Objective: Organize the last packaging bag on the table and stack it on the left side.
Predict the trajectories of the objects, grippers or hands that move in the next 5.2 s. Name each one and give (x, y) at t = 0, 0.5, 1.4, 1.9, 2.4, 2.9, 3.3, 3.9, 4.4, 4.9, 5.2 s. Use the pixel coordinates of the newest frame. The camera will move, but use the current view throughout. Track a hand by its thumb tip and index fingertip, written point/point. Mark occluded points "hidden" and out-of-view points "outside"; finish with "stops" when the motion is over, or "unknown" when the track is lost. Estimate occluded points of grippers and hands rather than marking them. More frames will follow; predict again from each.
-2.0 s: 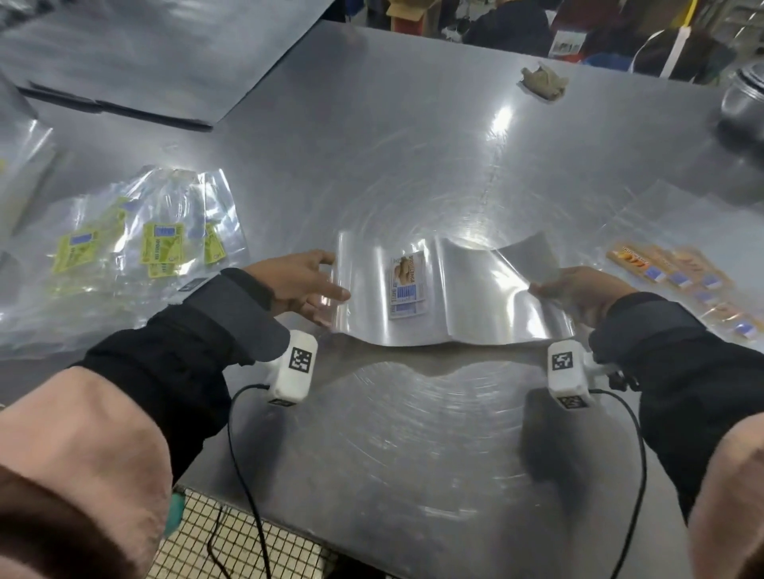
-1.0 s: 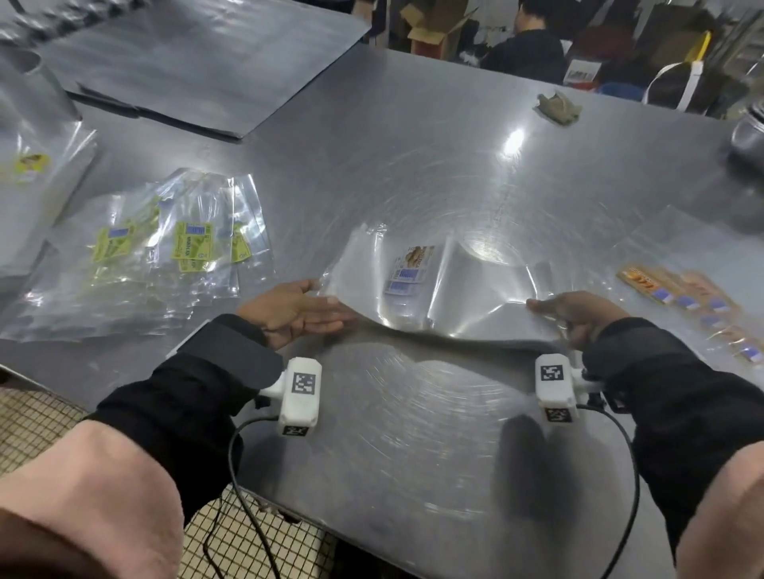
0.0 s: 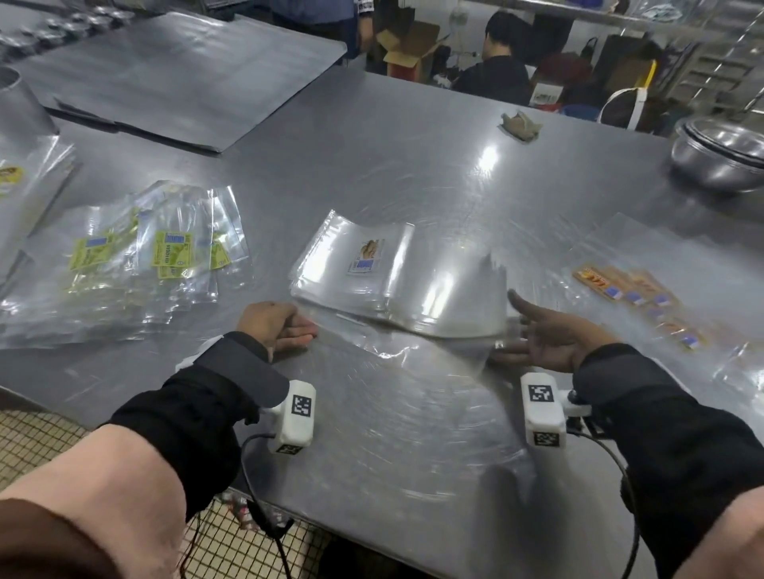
stack of clear bags with bread labels: (401, 278) (403, 278) (402, 272) (403, 273) (408, 277) (411, 280) (410, 284) (404, 190) (398, 233) (396, 220) (396, 239)
left hand: (293, 310)/(298, 313) (300, 298)/(290, 312) (331, 254)/(307, 262) (329, 267)/(310, 269) (345, 260)/(319, 265) (340, 270)/(334, 260) (340, 271)/(317, 276) (314, 205)/(296, 196) (319, 225)/(302, 204) (317, 214)/(308, 199) (321, 228)/(311, 201)
right hand: (498, 312)/(490, 328) (504, 342)/(510, 347) (464, 274)/(499, 294) (477, 299)/(507, 306) (482, 296)/(508, 308) (485, 303)/(505, 311) (485, 310)/(502, 312) (491, 220)/(499, 192) (472, 244)/(489, 216) (471, 236)/(475, 224) (467, 236)/(480, 205)

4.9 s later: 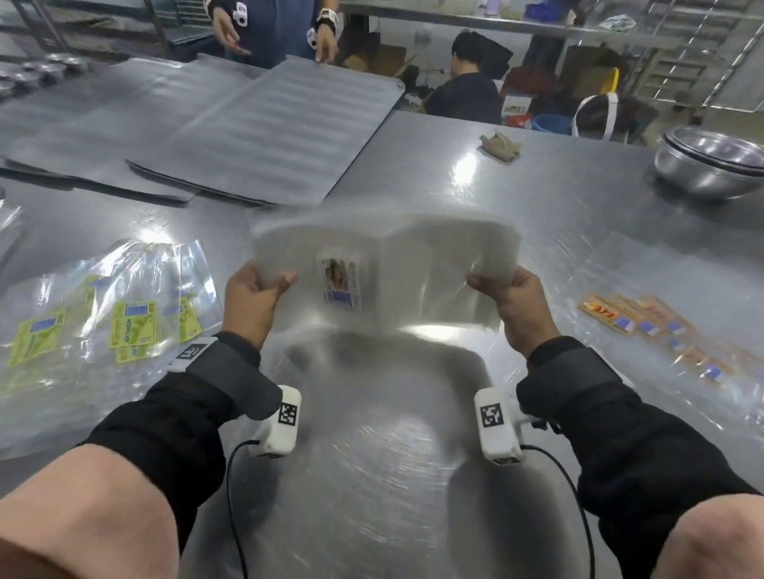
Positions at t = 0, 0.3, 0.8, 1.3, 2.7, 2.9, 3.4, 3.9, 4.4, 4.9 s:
stack of clear bags with bread labels: (384, 272) (386, 295) (389, 303) (392, 307) (391, 303) (387, 295) (376, 289) (367, 318) (366, 324) (364, 323)
left hand: (295, 274)/(284, 257) (301, 289)/(287, 260) (307, 295)/(295, 261) (310, 290)/(300, 263) (301, 288)/(292, 266) (294, 278)/(278, 268) (274, 275)/(260, 276) (284, 302)/(250, 271) (282, 303)/(210, 228) (273, 302)/(253, 271)
right hand: (468, 283)/(472, 270) (465, 285)/(475, 249) (465, 304)/(473, 262) (468, 307)/(467, 270) (473, 293)/(475, 280) (472, 291)/(483, 278) (462, 284)/(465, 277) (448, 289)/(505, 235) (444, 265)/(482, 226) (417, 282)/(453, 243)

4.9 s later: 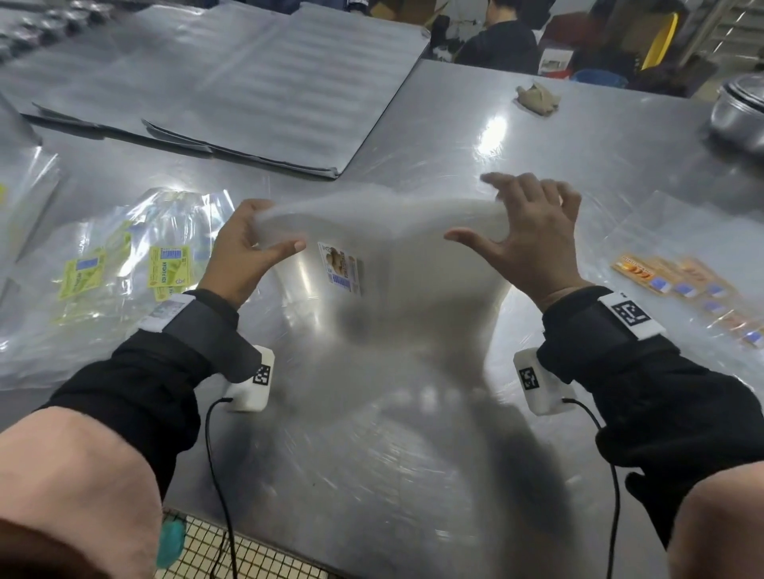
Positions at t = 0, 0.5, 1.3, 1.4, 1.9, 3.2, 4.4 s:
stack of clear bags with bread labels: (392, 269) (386, 271) (371, 290) (373, 289) (387, 263) (397, 246) (395, 253)
left hand: (302, 245)/(283, 213) (307, 234)/(295, 220) (304, 248)/(309, 230) (304, 244)/(306, 225) (308, 241)/(305, 222) (298, 239)/(291, 221) (306, 248)/(292, 229)
right hand: (449, 225)/(487, 189) (422, 225)/(462, 203) (276, 256)/(274, 188) (276, 263)/(277, 168) (388, 258)/(399, 205) (497, 234)/(500, 220) (487, 247)/(494, 225)

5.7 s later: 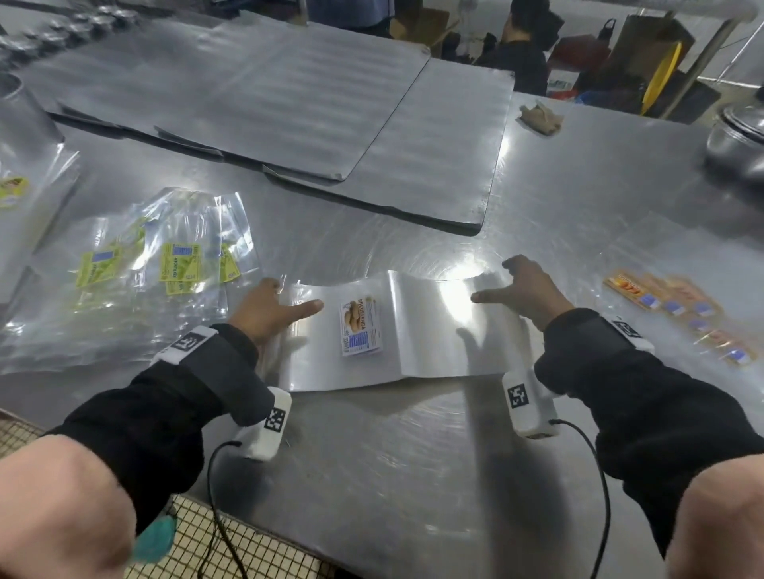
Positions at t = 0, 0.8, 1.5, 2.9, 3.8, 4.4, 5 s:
stack of clear bags with bread labels: (400, 328) (395, 334) (390, 333) (407, 334) (411, 316) (408, 284) (401, 282)
clear bag with bread label: hidden hidden hidden hidden (423, 370) (433, 359) (411, 354)
left hand: (318, 303)/(279, 282) (334, 402)/(320, 296) (339, 397)/(315, 304) (408, 392)/(414, 327) (409, 357)/(410, 319) (409, 340)/(395, 280) (411, 345)/(392, 296)
right hand: (470, 297)/(499, 266) (378, 299)/(387, 270) (362, 295)/(372, 284) (382, 286)/(388, 262) (448, 389)/(438, 379) (453, 382)/(442, 381) (431, 343)/(427, 349)

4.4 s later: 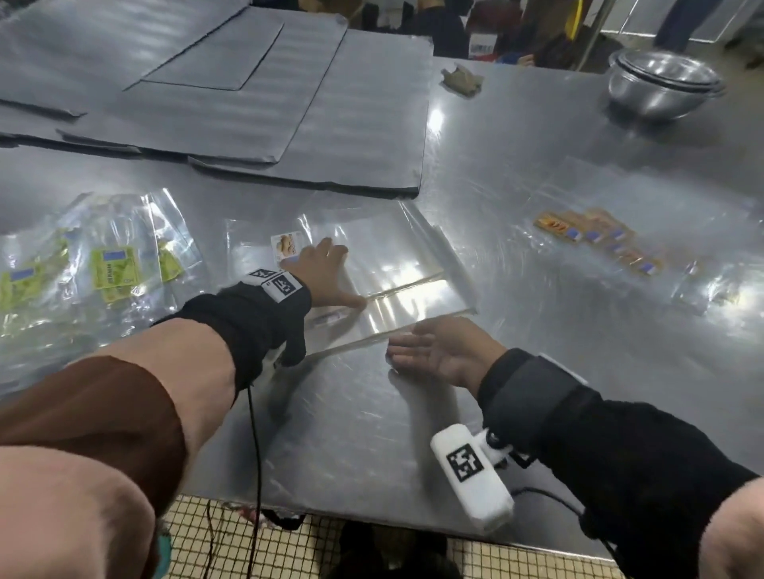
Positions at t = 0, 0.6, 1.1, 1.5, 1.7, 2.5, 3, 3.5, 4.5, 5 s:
stack of clear bags with bread labels: (356, 253) (349, 252) (354, 247) (352, 241) (353, 241) (356, 289) (356, 284) (367, 276) (354, 262) (357, 265)
clear bag with bread label: (388, 316) (368, 317) (388, 308) (494, 264) (528, 220) (388, 200) (352, 241) (360, 240) hidden hidden
left hand: (365, 305)/(343, 251) (368, 309)/(343, 267) (382, 303)/(351, 256) (389, 293)/(353, 257) (388, 272)/(352, 256) (287, 236)/(296, 241) (251, 273)/(247, 272) (265, 294)/(235, 272) (270, 278)/(248, 296) (274, 283)/(259, 304)
right hand: (409, 333)/(400, 336) (384, 302)/(383, 309) (425, 296)/(427, 279) (547, 258)/(550, 236) (583, 210)/(579, 195) (436, 220)/(434, 210) (394, 242)/(396, 251) (415, 252)/(425, 262) (416, 220)/(431, 223) (414, 236)/(422, 240)

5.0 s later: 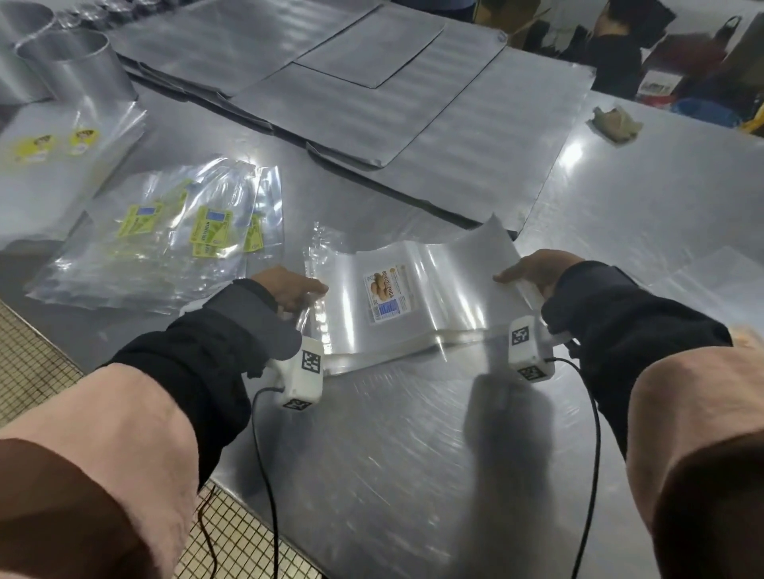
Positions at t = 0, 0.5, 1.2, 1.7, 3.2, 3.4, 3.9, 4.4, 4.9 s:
stack of clear bags with bread labels: (420, 295) (420, 243) (397, 235) (385, 216) (384, 319) (385, 317) (380, 322) (378, 326) (377, 336)
clear bag with bread label: hidden hidden hidden hidden hidden (450, 361) (481, 220) (329, 174) (366, 280)
left hand: (333, 287)/(313, 301) (331, 242)/(323, 223) (313, 239)/(299, 218) (283, 212)/(276, 216) (305, 335)/(286, 345) (309, 338)/(291, 348) (303, 311)/(287, 335) (219, 286)/(290, 307) (220, 281)/(292, 303)
right hand: (492, 284)/(500, 290) (510, 255)/(508, 235) (478, 240)/(483, 220) (472, 188)/(473, 171) (531, 328)/(527, 316) (566, 297)/(557, 277) (484, 165)/(459, 142) (351, 90)/(333, 45) (439, 254)/(445, 228)

